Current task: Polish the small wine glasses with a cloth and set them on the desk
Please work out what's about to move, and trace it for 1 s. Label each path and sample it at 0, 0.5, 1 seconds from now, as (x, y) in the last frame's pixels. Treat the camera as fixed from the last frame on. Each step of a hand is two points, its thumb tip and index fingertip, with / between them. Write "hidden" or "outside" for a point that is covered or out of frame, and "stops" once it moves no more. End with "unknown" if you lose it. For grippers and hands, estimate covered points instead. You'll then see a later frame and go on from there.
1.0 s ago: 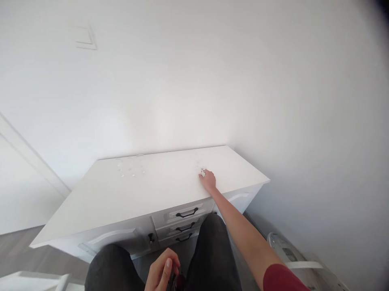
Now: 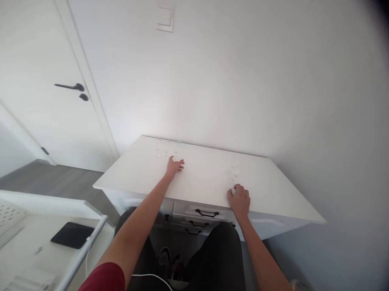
small clear wine glass: (177, 154) (176, 153) (197, 204)
crumpled white-grey cloth: (233, 191) (230, 189) (227, 205)
left hand: (181, 158)/(180, 158) (187, 152)/(186, 152) (216, 208)/(203, 209)
right hand: (230, 189)/(233, 189) (228, 187)/(231, 187) (234, 200)/(228, 200)

